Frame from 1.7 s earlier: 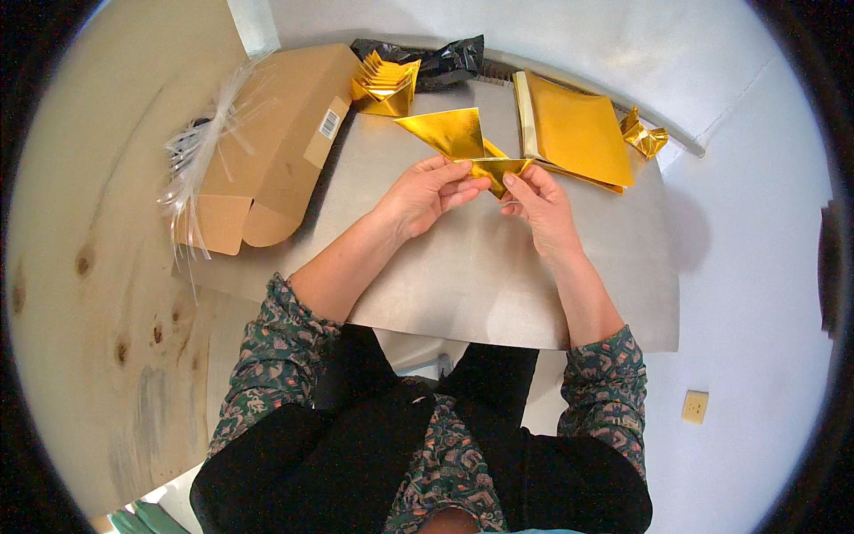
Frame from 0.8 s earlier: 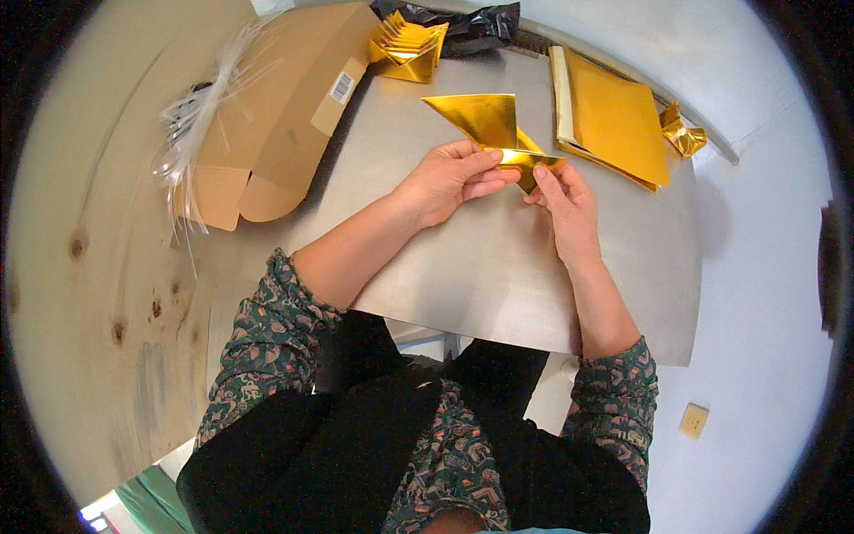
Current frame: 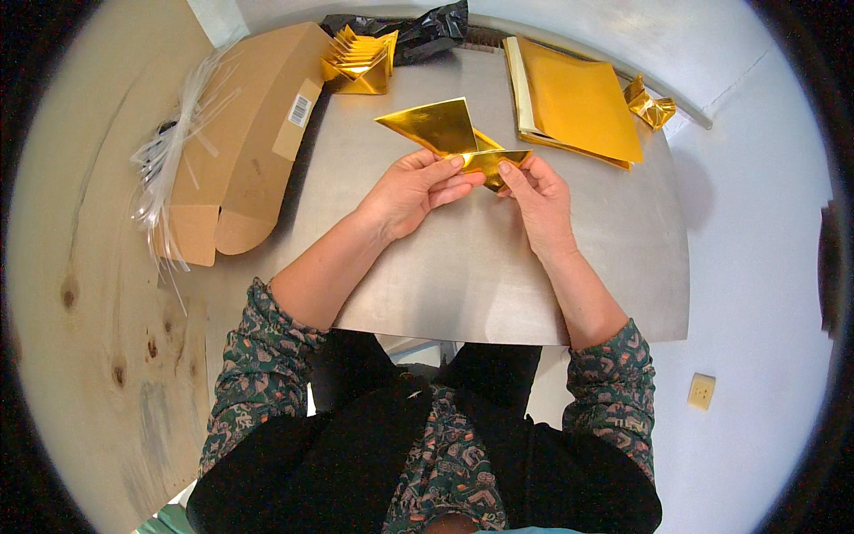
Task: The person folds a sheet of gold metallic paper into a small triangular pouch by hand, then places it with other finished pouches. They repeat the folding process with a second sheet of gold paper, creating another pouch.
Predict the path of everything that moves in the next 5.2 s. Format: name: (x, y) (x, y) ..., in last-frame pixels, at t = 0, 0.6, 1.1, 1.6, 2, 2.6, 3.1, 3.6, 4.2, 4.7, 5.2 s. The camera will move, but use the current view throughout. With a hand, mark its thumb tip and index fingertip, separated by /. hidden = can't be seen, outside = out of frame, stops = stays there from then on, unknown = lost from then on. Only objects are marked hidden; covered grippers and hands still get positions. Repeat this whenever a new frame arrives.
partly folded gold metallic paper: (467, 142) (467, 142) (470, 146) (473, 149) (471, 144) (470, 143) (470, 139) (467, 139) (476, 148) (485, 156) (486, 148)
left hand: (454, 157)/(464, 157) (457, 157)/(465, 158) (461, 159)/(467, 159) (463, 161)/(470, 161) (460, 155)/(467, 156) (456, 151)/(463, 155) (457, 148)/(461, 155) (458, 149)/(461, 155) (471, 162)/(480, 165) (477, 171)/(484, 174) (467, 150)/(479, 167)
right hand: (502, 163)/(498, 165) (510, 159)/(502, 167) (519, 157)/(508, 164) (535, 150)/(516, 157) (513, 161)/(505, 170) (507, 169)/(505, 175) (499, 177)/(505, 183) (497, 182)/(499, 177) (495, 185)/(499, 163) (491, 189)/(502, 174) (503, 182)/(514, 179)

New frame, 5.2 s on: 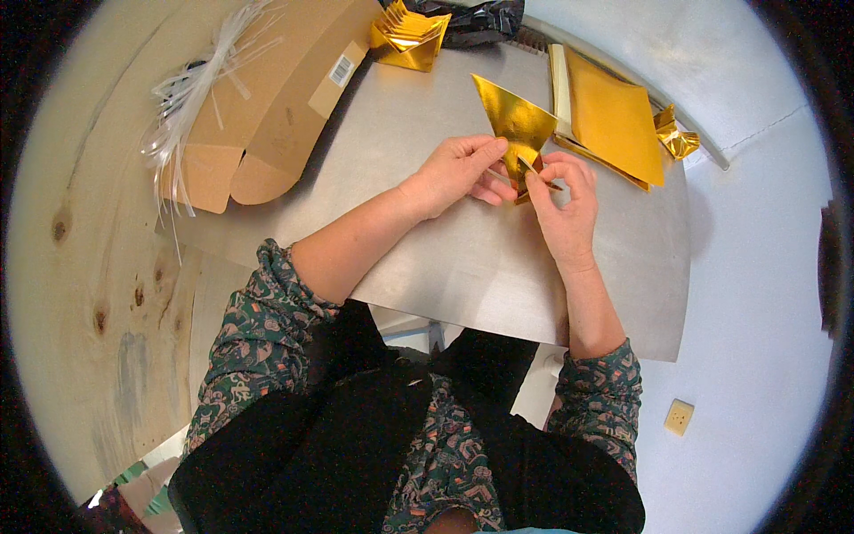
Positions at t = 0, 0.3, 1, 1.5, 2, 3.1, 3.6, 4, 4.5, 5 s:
partly folded gold metallic paper: (522, 143) (523, 138) (524, 145) (512, 137) (510, 130) (506, 139) (506, 139) (506, 141) (498, 133) (506, 136)
left hand: (504, 141)/(511, 161) (503, 133)/(511, 153) (507, 151)/(508, 169) (505, 155)/(502, 159) (501, 139)/(497, 145) (506, 152)/(510, 156) (506, 154)/(514, 152) (509, 158)/(516, 152) (500, 146)/(507, 145) (505, 147)/(511, 148)
right hand: (532, 179)/(544, 178) (549, 173)/(558, 180) (522, 186)/(528, 182) (531, 175)/(540, 157) (531, 169)/(525, 162) (520, 176)/(519, 171) (534, 169)/(530, 171) (547, 163)/(541, 170) (593, 157)/(568, 171) (540, 165)/(533, 180)

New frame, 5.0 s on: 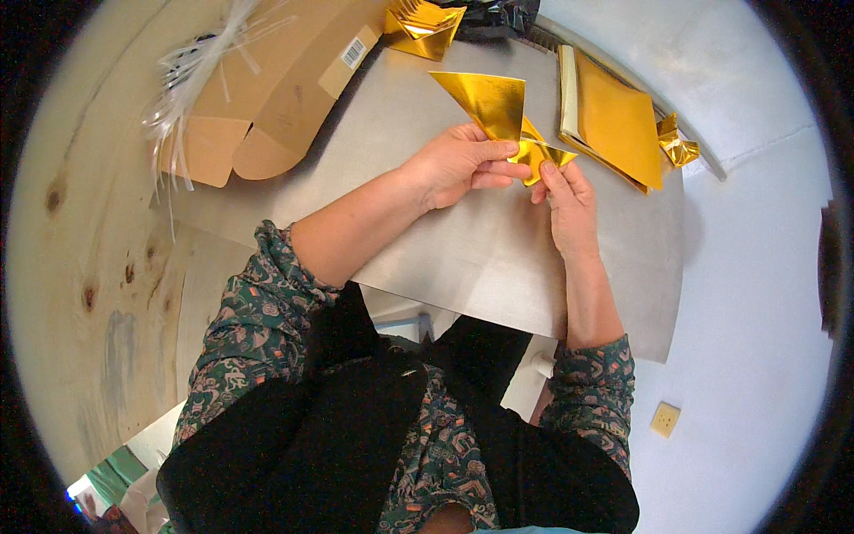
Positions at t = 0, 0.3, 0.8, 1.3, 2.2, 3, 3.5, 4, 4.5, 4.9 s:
partly folded gold metallic paper: (514, 129) (512, 127) (511, 127) (515, 135) (517, 173) (514, 137) (532, 140) (543, 123) (528, 135) (535, 134)
left hand: (512, 140)/(517, 142) (510, 139)/(517, 143) (511, 139)/(519, 139) (515, 146)/(524, 142) (498, 144)/(515, 131) (505, 128)/(498, 146) (508, 134)/(512, 130) (518, 163)/(516, 164) (518, 158)/(510, 168) (517, 159)/(516, 162)
right hand: (545, 160)/(537, 175) (528, 172)/(525, 183) (526, 174)/(524, 183) (555, 164)/(550, 169) (542, 164)/(520, 159) (543, 176)/(543, 147) (546, 180)/(542, 159) (549, 175)/(545, 164) (545, 168)/(535, 167) (548, 168)/(537, 166)

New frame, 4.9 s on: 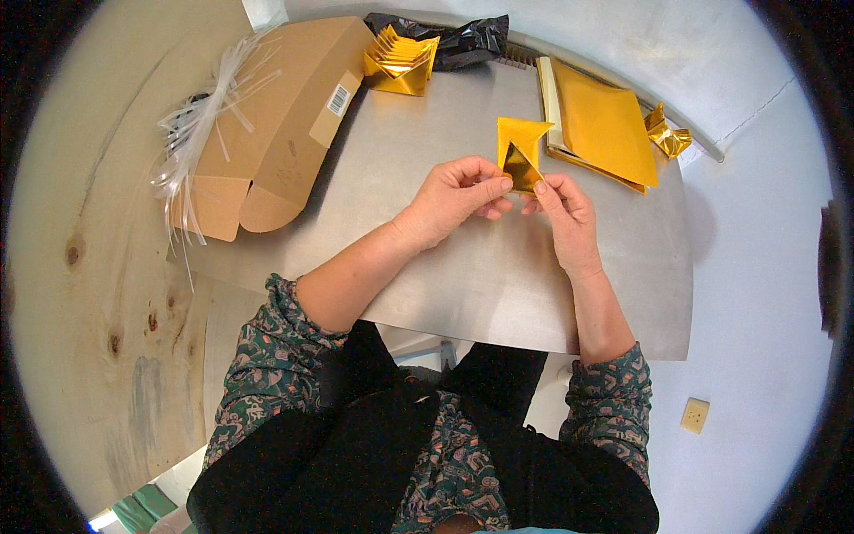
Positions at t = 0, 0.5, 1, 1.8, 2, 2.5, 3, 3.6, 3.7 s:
partly folded gold metallic paper: (520, 155) (518, 153) (526, 153) (517, 158) (513, 162) (507, 173) stops
left hand: (505, 182)/(506, 185) (505, 184)/(499, 190) (507, 183)/(507, 190) (508, 196)/(496, 199) (509, 190)/(497, 195) (501, 174)/(502, 175) stops

